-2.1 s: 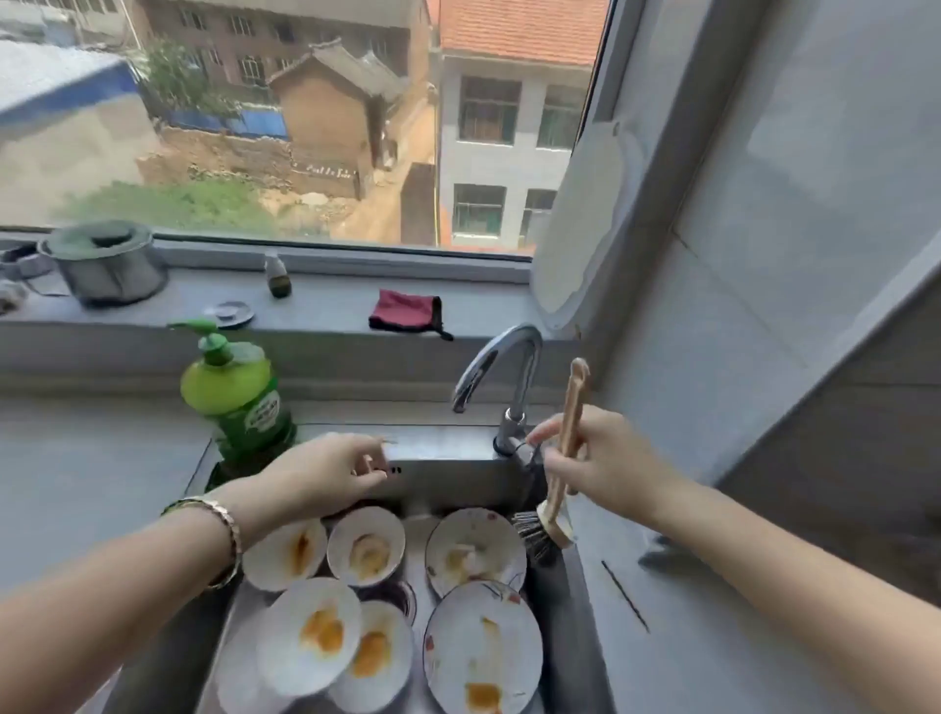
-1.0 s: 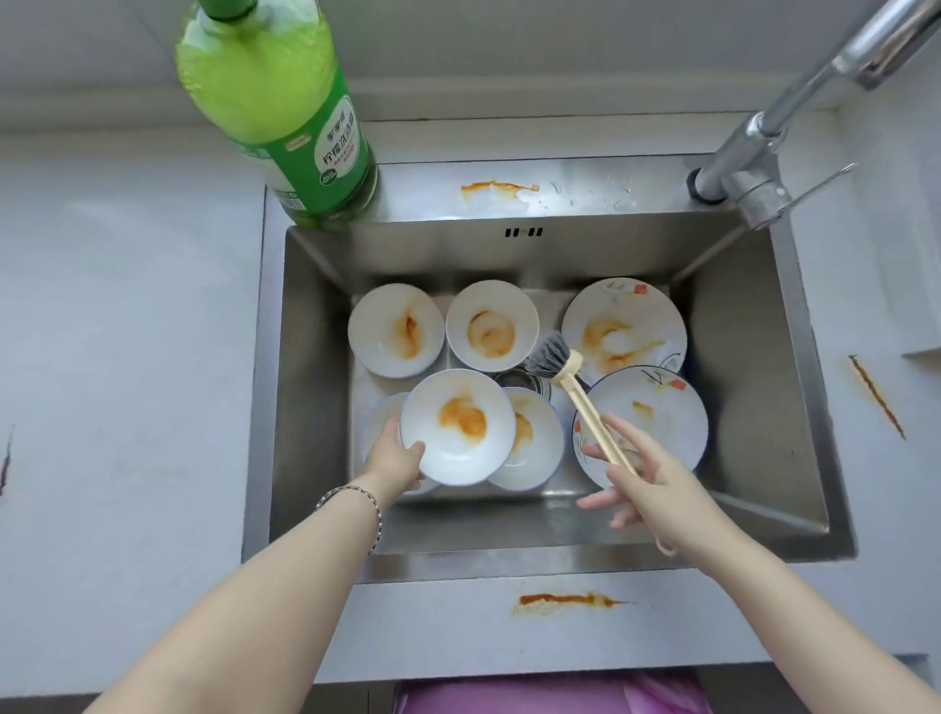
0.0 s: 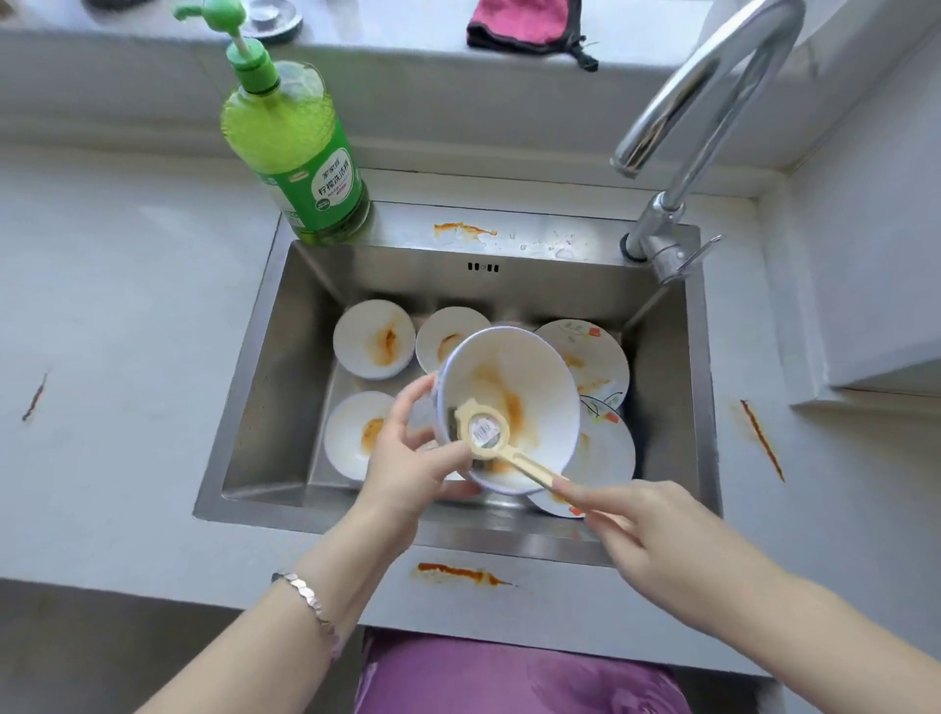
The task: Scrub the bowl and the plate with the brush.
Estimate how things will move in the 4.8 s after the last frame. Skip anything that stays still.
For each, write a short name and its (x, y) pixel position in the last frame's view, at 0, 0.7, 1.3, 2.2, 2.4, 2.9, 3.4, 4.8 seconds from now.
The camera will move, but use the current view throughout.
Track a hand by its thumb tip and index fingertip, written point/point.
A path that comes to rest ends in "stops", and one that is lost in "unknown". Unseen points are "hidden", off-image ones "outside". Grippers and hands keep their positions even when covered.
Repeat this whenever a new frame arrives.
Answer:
dish brush with cream handle: (526, 465) (561, 416) (551, 412) (550, 458) (557, 411) (566, 446) (517, 494) (585, 413)
white bowl with blue flowers: (507, 409) (538, 415) (522, 413) (491, 432) (495, 440) (487, 419) (496, 431) (492, 362)
left hand: (466, 459)/(452, 377) (498, 466)/(478, 367) (479, 455)/(465, 366) (456, 457)/(456, 363) (457, 470)/(457, 375) (457, 449)/(451, 354) (459, 455)/(456, 366) (519, 433)/(421, 357)
right hand: (577, 502)/(524, 474) (618, 468)/(574, 440) (600, 452)/(551, 421) (585, 454)/(544, 448) (634, 475)/(566, 423) (610, 450)/(558, 423) (563, 498)/(514, 471) (537, 418)/(553, 430)

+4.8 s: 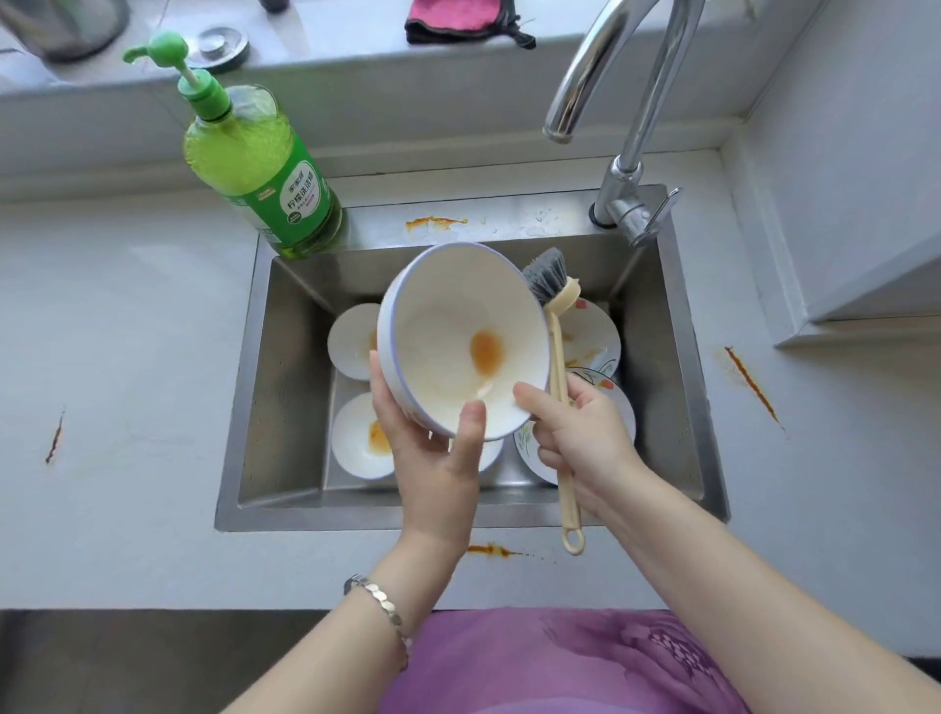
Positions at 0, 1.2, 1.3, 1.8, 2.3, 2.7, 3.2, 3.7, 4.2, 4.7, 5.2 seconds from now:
dish brush with cream handle: (557, 375) (481, 449) (499, 448) (521, 384) (526, 424) (530, 429) (563, 407) (544, 397) (515, 388) (471, 447) (513, 426)
white bowl with blue flowers: (465, 340) (443, 378) (433, 373) (460, 408) (450, 399) (450, 418) (486, 453) (451, 345) (441, 363) (429, 376) (446, 392)
left hand: (490, 399)/(394, 344) (397, 358)/(406, 305) (385, 351)/(391, 299) (423, 380)/(440, 335) (407, 370)/(426, 334) (413, 384)/(430, 351) (469, 381)/(486, 366) (473, 412)/(377, 351) (389, 373)/(374, 288) (385, 373)/(382, 298) (394, 377)/(414, 333)
right hand: (514, 387)/(530, 396) (509, 460)/(464, 444) (533, 453)/(493, 440) (563, 394)/(505, 371) (561, 418)/(503, 394) (573, 448)/(511, 406) (543, 426)/(542, 366) (504, 399)/(526, 343) (550, 414)/(505, 389) (505, 447)/(461, 439) (552, 444)/(490, 413)

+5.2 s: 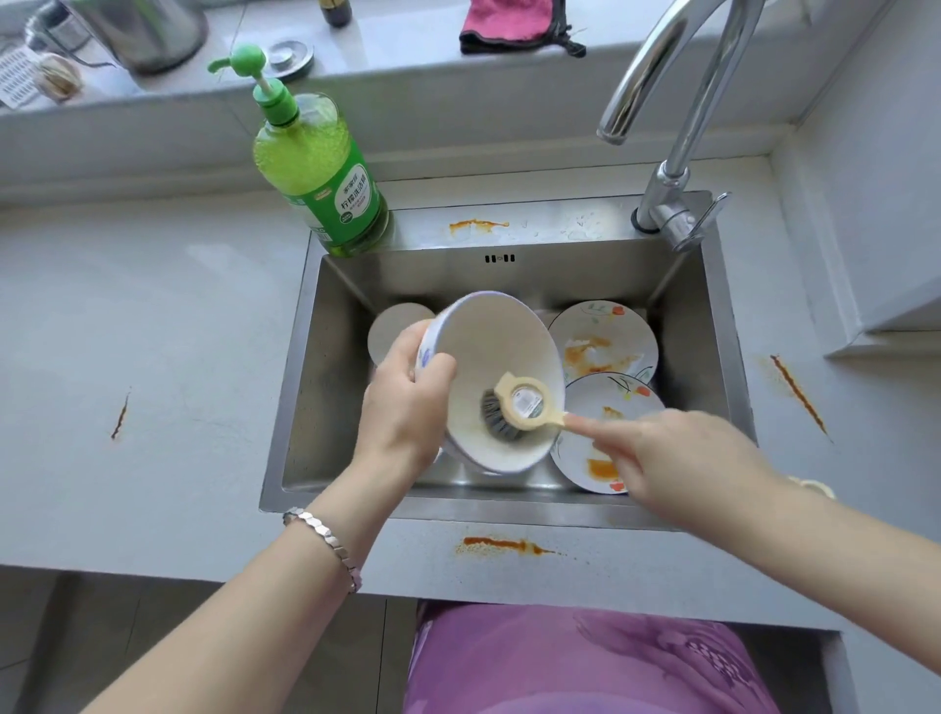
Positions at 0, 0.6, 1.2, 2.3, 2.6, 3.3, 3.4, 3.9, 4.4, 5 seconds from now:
dish brush with cream handle: (556, 418) (590, 399) (575, 394) (631, 411) (630, 461) (645, 385) (623, 413) (595, 398) (595, 416) (653, 411)
white bowl with blue flowers: (493, 381) (514, 399) (522, 405) (487, 415) (526, 425) (556, 419) (537, 423) (525, 436) (500, 420) (538, 385)
left hand: (445, 364)/(465, 324) (471, 376)/(484, 347) (479, 388)/(491, 358) (428, 414)/(446, 405) (462, 422)/(480, 410) (555, 449)/(541, 453) (553, 431)/(544, 417) (527, 448)/(531, 429) (500, 441)/(502, 416) (521, 418)/(515, 395)
right hand: (594, 437)/(534, 404) (628, 421)/(583, 375) (607, 409)/(568, 378) (611, 418)/(616, 377) (599, 410)/(579, 393) (646, 401)/(635, 370) (646, 443)/(621, 410) (626, 425)/(593, 401) (627, 447)/(596, 421) (592, 438)/(616, 366)

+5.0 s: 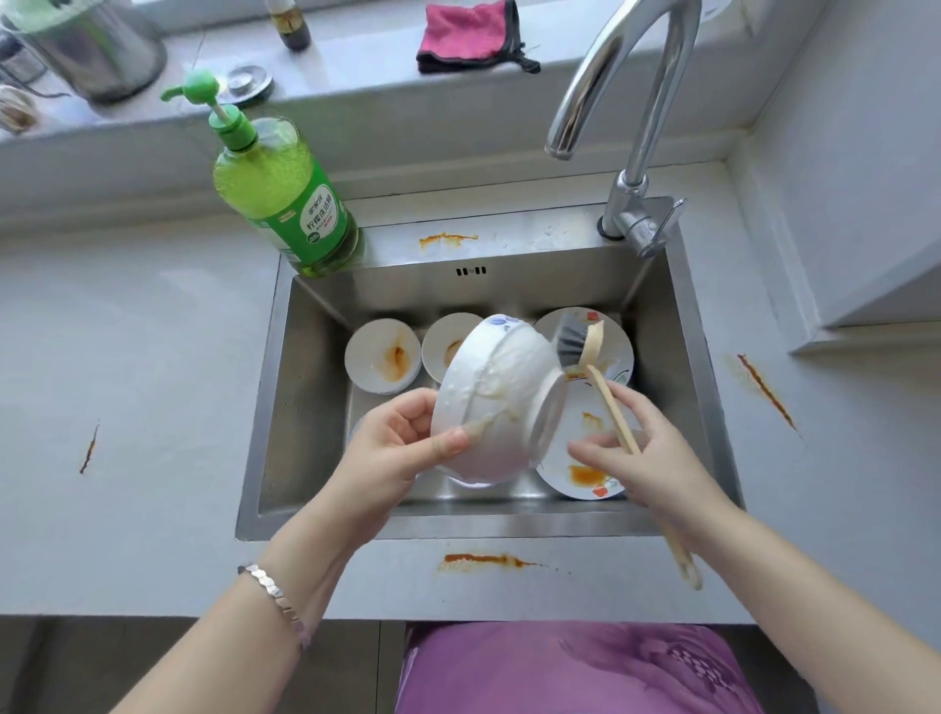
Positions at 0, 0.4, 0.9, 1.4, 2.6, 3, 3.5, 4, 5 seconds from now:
dish brush with cream handle: (617, 420) (641, 493) (600, 385) (586, 399) (594, 399) (563, 398) (632, 508) (611, 392) (572, 396)
white bowl with blue flowers: (498, 400) (536, 429) (522, 449) (477, 430) (478, 437) (467, 430) (510, 396) (514, 450) (461, 445)
left hand: (482, 435)/(478, 412) (495, 479)/(507, 441) (514, 475)/(497, 444) (476, 456)/(468, 434) (470, 487)/(461, 453) (462, 469)/(456, 436) (463, 454)/(468, 408) (493, 488)/(484, 445) (452, 480)/(456, 446)
right hand: (559, 450)/(580, 376) (585, 478)/(565, 377) (571, 468)/(577, 347) (610, 429)/(570, 391) (608, 415)/(581, 383) (585, 417)/(559, 372) (562, 467)/(551, 363) (564, 474)/(575, 347) (581, 409)/(545, 380)

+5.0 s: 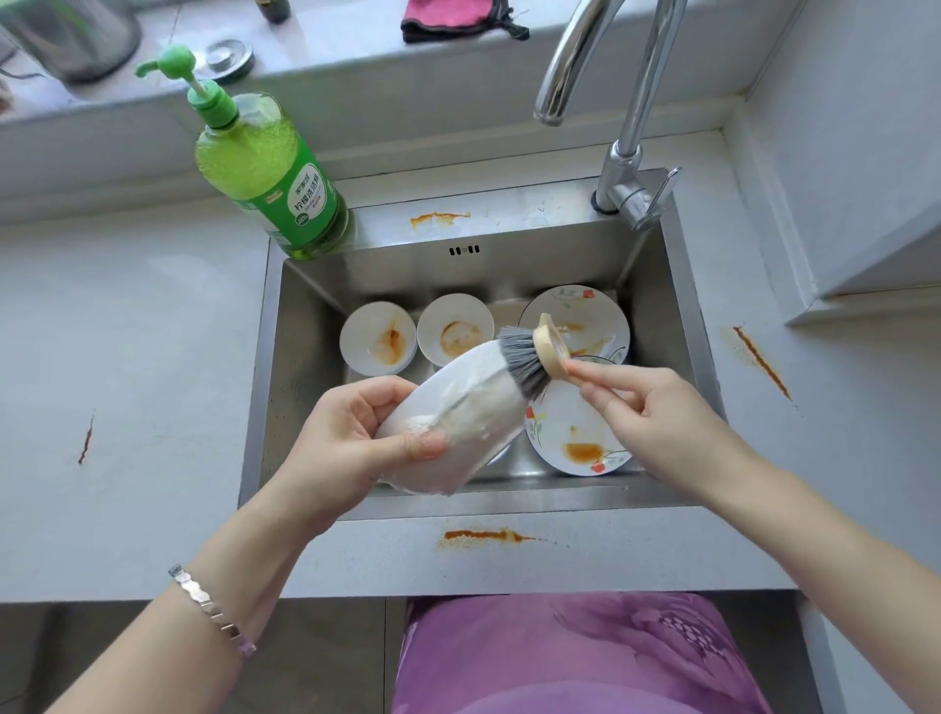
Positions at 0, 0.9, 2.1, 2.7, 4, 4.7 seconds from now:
dish brush with cream handle: (566, 368) (545, 389) (535, 386) (549, 391) (631, 373) (611, 385)
white bowl with blue flowers: (454, 418) (418, 319) (431, 382) (371, 375) (464, 402) (442, 424)
white bowl with blue rim: (479, 432) (479, 432) (479, 432) (479, 432) (573, 416) (547, 427)
left hand: (446, 453)/(450, 420) (385, 318)/(388, 308) (420, 369)/(417, 358) (386, 373)/(377, 369) (469, 437)/(455, 428) (439, 479)/(439, 469)
right hand: (575, 381)/(539, 352) (549, 393)/(528, 364) (544, 399)/(525, 374) (527, 410)/(543, 398) (617, 401)/(608, 388) (592, 410)/(585, 394)

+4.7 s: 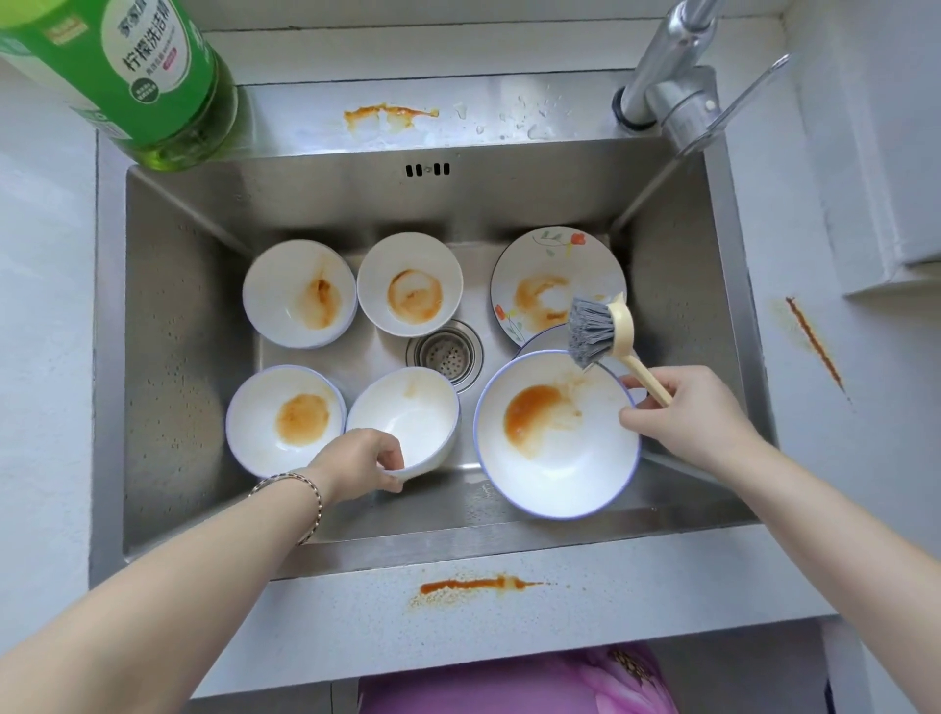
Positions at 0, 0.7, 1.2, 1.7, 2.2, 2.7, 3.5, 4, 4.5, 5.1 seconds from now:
dish brush with cream handle: (647, 378) (641, 388) (592, 411) (508, 470) (544, 383) (513, 455) (577, 481) (628, 384) (628, 411) (651, 299)
white bowl with blue flowers: (403, 421) (367, 443) stops
white bowl with blue rim: (557, 434) (510, 448) (528, 433) (516, 419) (499, 420) (490, 377) (467, 452) (461, 434) (499, 440) (399, 354)
left hand: (399, 486)/(399, 474) (449, 459)/(435, 381) (478, 439)/(427, 350) (458, 425)/(422, 338) (460, 431)/(403, 331) (411, 368)/(391, 286) (399, 422)/(399, 331) (378, 429)/(375, 353) (453, 382)/(427, 321) (316, 347)/(259, 240)
right hand: (617, 411)/(610, 390) (594, 423)/(585, 399) (647, 469)/(594, 444) (575, 538)/(504, 515) (584, 399)/(520, 369) (559, 447)/(485, 427) (597, 476)/(539, 476) (660, 396)/(602, 360) (576, 418)/(576, 346) (667, 321)/(633, 272)

